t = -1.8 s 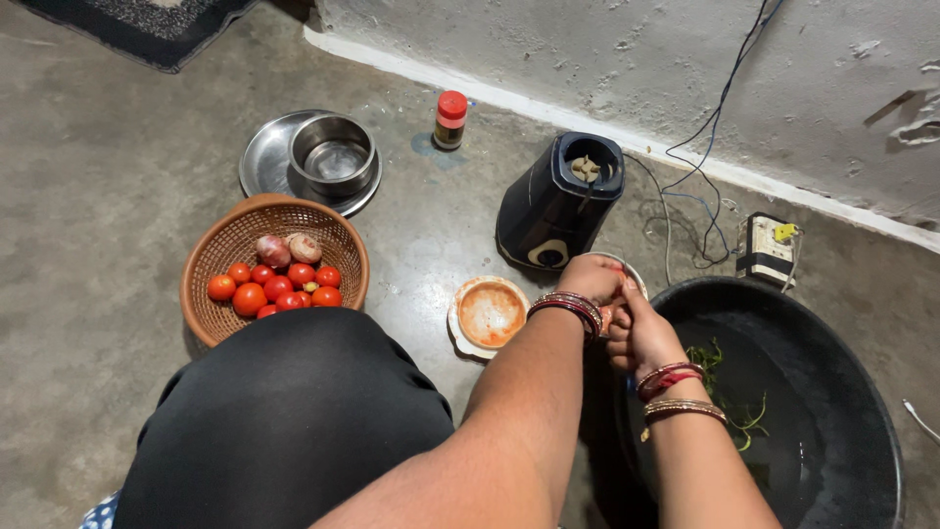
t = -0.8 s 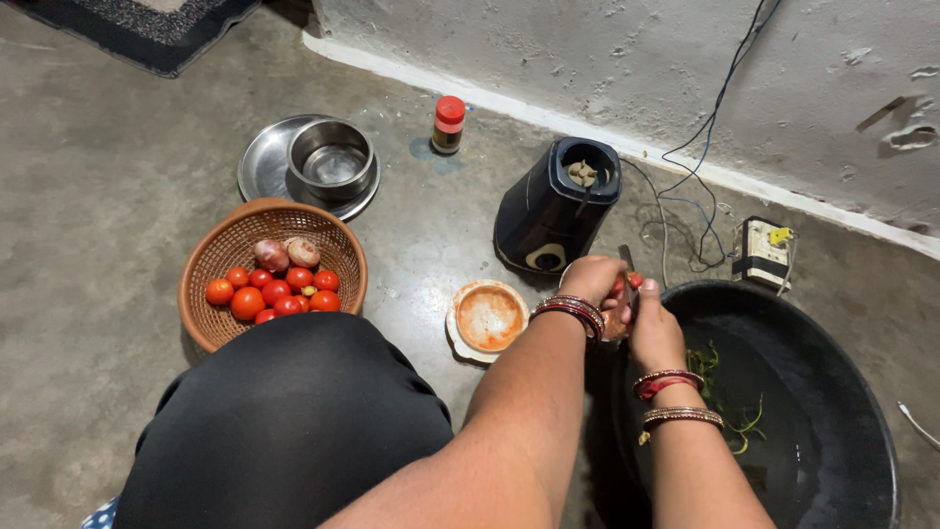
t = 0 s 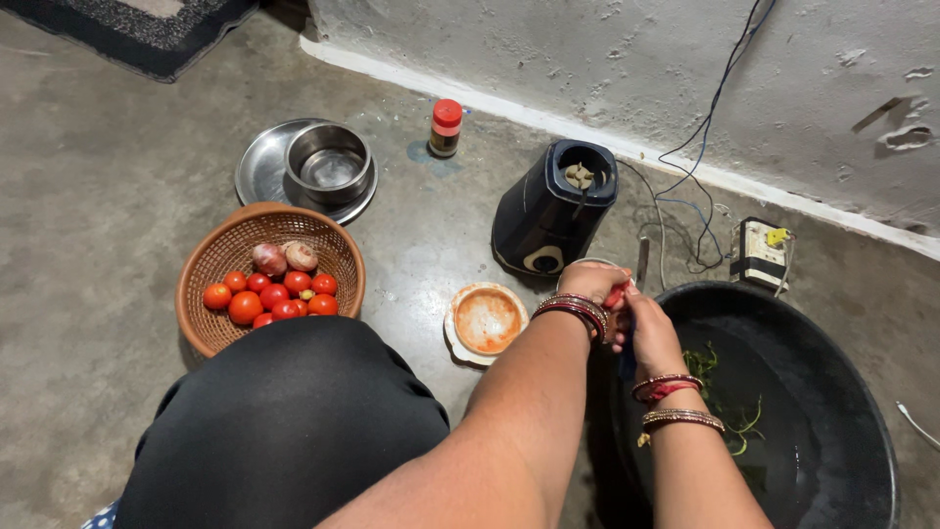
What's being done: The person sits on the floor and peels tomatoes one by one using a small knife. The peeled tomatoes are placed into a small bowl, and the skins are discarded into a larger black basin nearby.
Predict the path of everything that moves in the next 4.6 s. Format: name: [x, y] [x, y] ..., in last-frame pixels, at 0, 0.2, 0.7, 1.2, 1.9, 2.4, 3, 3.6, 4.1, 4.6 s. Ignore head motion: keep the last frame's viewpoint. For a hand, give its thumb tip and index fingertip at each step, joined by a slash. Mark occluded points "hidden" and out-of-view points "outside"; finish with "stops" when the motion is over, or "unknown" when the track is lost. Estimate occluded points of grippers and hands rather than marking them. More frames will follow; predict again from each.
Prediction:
small knife with blue handle: [640, 270] [641, 272] [635, 273] [623, 276] [627, 274] [622, 283] [627, 282] [633, 282] [640, 276] [644, 282]
left hand: [627, 272]/[626, 279] [629, 275]/[628, 281] [625, 277]/[624, 284] [616, 285]/[613, 291] [624, 280]/[627, 282] [617, 287]/[620, 289] [610, 286]/[604, 284] [617, 304]/[607, 302] [596, 316]/[591, 310] [620, 293]/[619, 299]
right hand: [634, 291]/[619, 308] [629, 285]/[618, 308] [628, 288]/[614, 312] [622, 286]/[623, 322] [631, 287]/[620, 319] [627, 287]/[627, 325] [628, 281]/[655, 308] [622, 304]/[637, 309] [623, 296]/[658, 295] [639, 305]/[631, 324]

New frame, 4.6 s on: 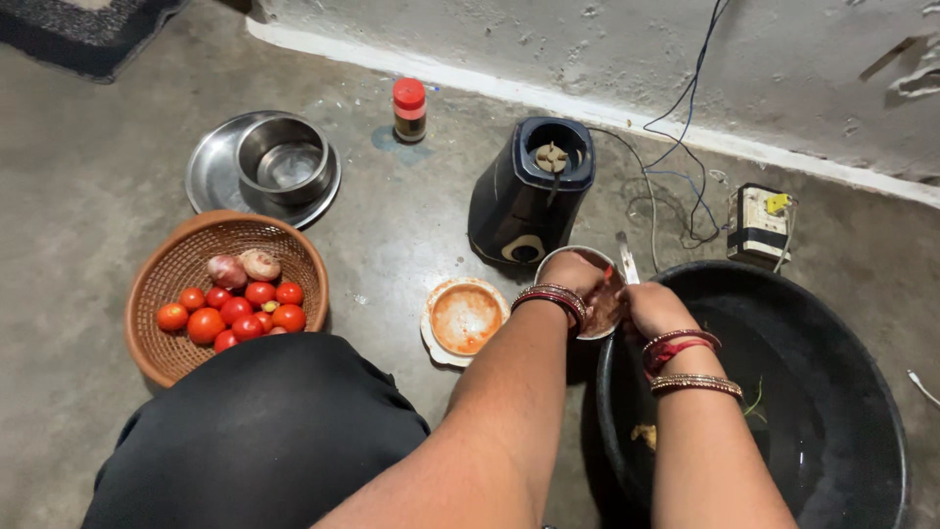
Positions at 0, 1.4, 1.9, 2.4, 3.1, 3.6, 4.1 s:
small knife with blue handle: [629, 266] [613, 271] [601, 269] [608, 263] [598, 270] [618, 280] [619, 274]
red tomato piece: [608, 273] [589, 290] [592, 293] [585, 289] [586, 293] hidden hidden
left hand: [605, 278]/[604, 285] [600, 272]/[606, 273] [601, 273]/[603, 275] [598, 265]/[601, 269] [601, 273]/[597, 274] [579, 265]/[570, 263] [575, 302]/[575, 292]
right hand: [624, 290]/[618, 310] [612, 279]/[614, 312] [606, 276]/[613, 309] [609, 271]/[612, 309] [607, 281]/[615, 314] [611, 283]/[630, 315] [602, 286]/[626, 294]

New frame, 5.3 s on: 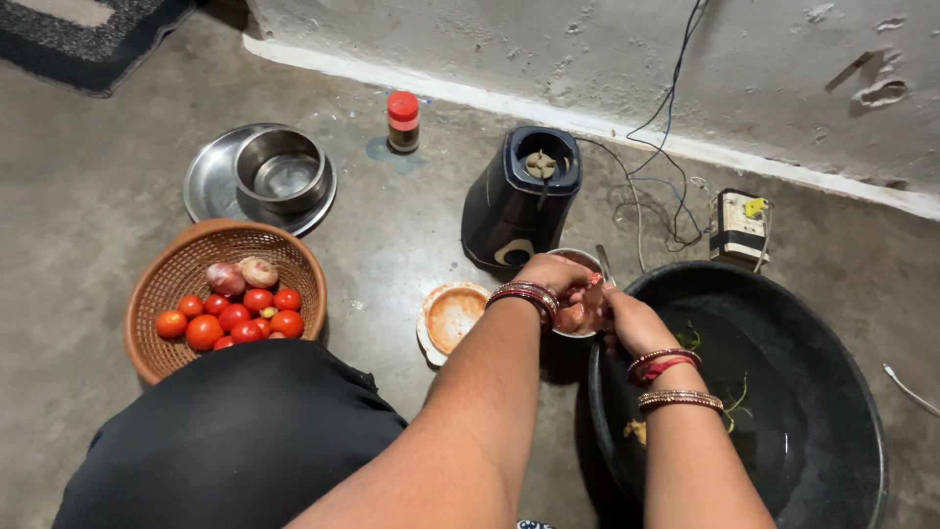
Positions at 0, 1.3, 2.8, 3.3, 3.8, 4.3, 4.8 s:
small knife with blue handle: [607, 272] [591, 269] [609, 268] [621, 253] [626, 252] [629, 253] [620, 274]
red tomato piece: [592, 279] [577, 293] hidden hidden hidden hidden hidden
left hand: [593, 274]/[593, 280] [594, 278]/[592, 281] [580, 280]/[574, 278] [573, 325]/[572, 313] [573, 323]/[568, 315] [576, 315]/[572, 313] [585, 288]/[580, 290]
right hand: [607, 286]/[595, 315] [592, 279]/[597, 313] [593, 286]/[610, 317] [604, 268]/[609, 297] [610, 267]/[609, 292] [612, 269]/[612, 295] [616, 279]/[607, 304]

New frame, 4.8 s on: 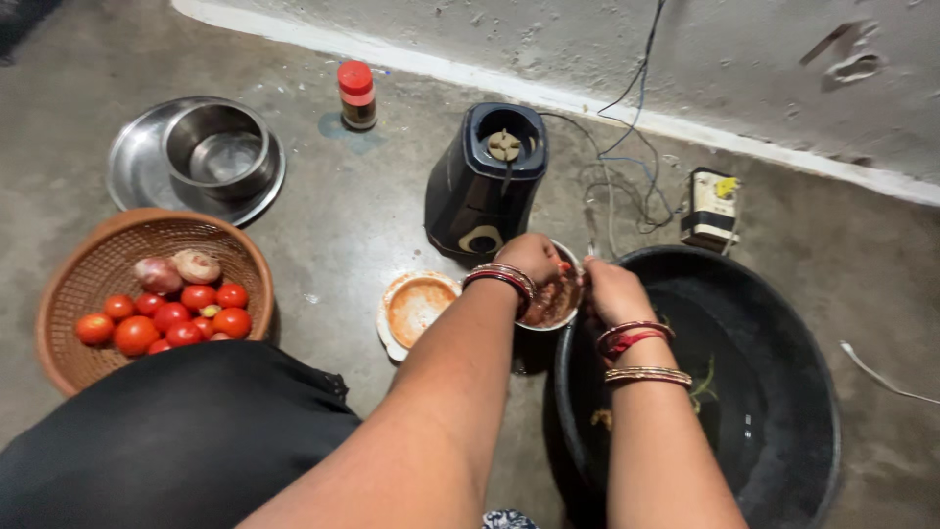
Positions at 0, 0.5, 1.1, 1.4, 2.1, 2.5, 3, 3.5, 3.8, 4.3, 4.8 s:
small knife with blue handle: [593, 256] [581, 252] [570, 254] [575, 277] [562, 255] [566, 262] [560, 252] stops
left hand: [559, 271]/[554, 273] [566, 249]/[565, 252] [567, 256]/[564, 264] [569, 258]/[566, 267] [563, 257]/[560, 263] [559, 255]/[559, 261] [559, 254]/[556, 258] [557, 254]/[556, 263] [560, 258]/[561, 260] stops
right hand: [590, 261]/[581, 287] [579, 271]/[569, 291] [572, 260]/[572, 296] [573, 261]/[579, 303] [567, 267]/[572, 303] [570, 266]/[575, 301] [561, 263]/[560, 298] [563, 262]/[568, 298] [567, 264]/[566, 295] [561, 267]/[560, 298] [572, 257]/[569, 299]

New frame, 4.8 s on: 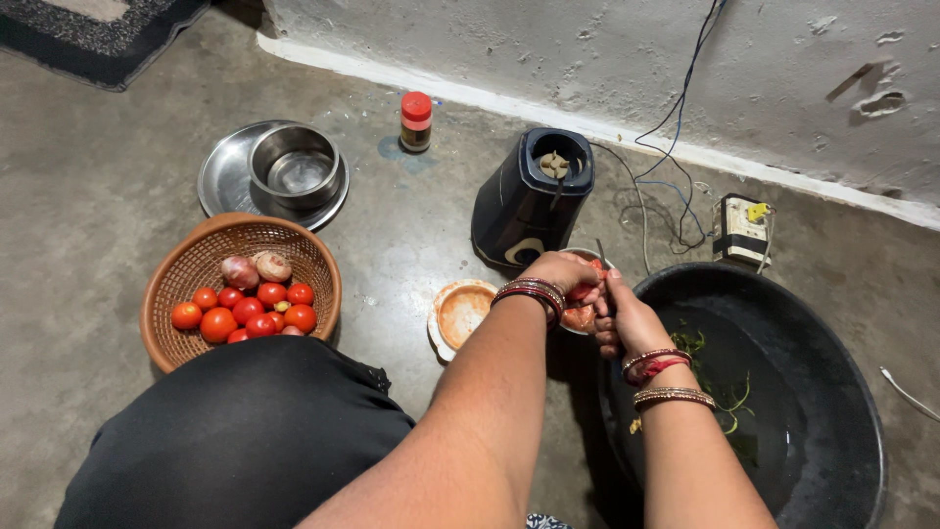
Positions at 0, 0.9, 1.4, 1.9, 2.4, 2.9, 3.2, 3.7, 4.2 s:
left hand: [601, 274]/[598, 277] [594, 273]/[590, 276] [582, 259]/[591, 262] [595, 277]/[590, 282] [587, 275]/[590, 274] [592, 271]/[592, 270] [596, 275]/[597, 273] [597, 276]/[597, 272] [584, 281]/[580, 279]

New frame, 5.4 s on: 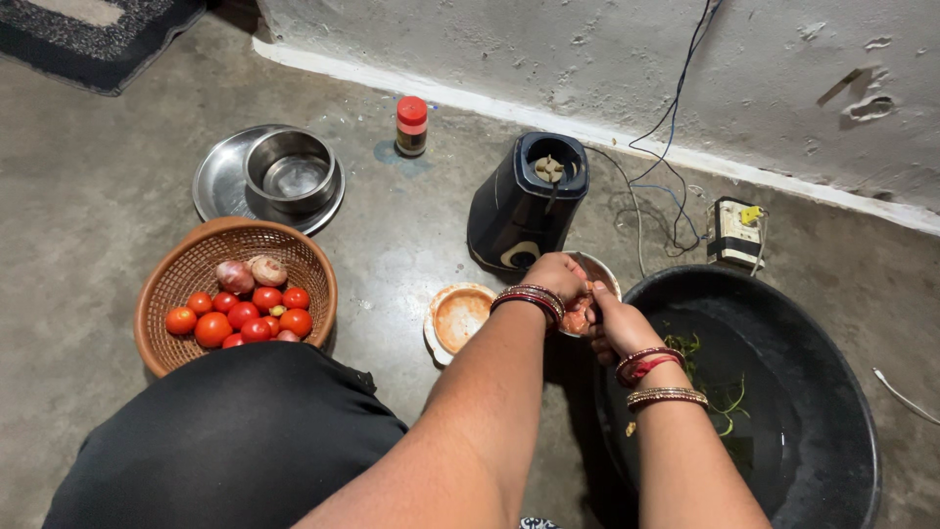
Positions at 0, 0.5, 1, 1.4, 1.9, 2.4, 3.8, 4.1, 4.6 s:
small knife with blue handle: [590, 276] [591, 272] [597, 282] [609, 280] [622, 276] [621, 270] [608, 260] [605, 263] [596, 271]
left hand: [585, 285]/[581, 282] [588, 288]/[589, 290] [594, 279]/[593, 278] [581, 266]/[577, 266] [578, 270]/[578, 269] [568, 304]/[567, 301] [600, 267]/[604, 275] [599, 273]/[602, 277] [592, 280]/[597, 284]
right hand: [596, 284]/[597, 319] [598, 283]/[600, 315] [602, 275]/[609, 310] [614, 275]/[599, 317] [603, 295]/[627, 300] [603, 289]/[622, 303] [608, 279]/[598, 303] [604, 277]/[595, 305] [603, 281]/[611, 320]

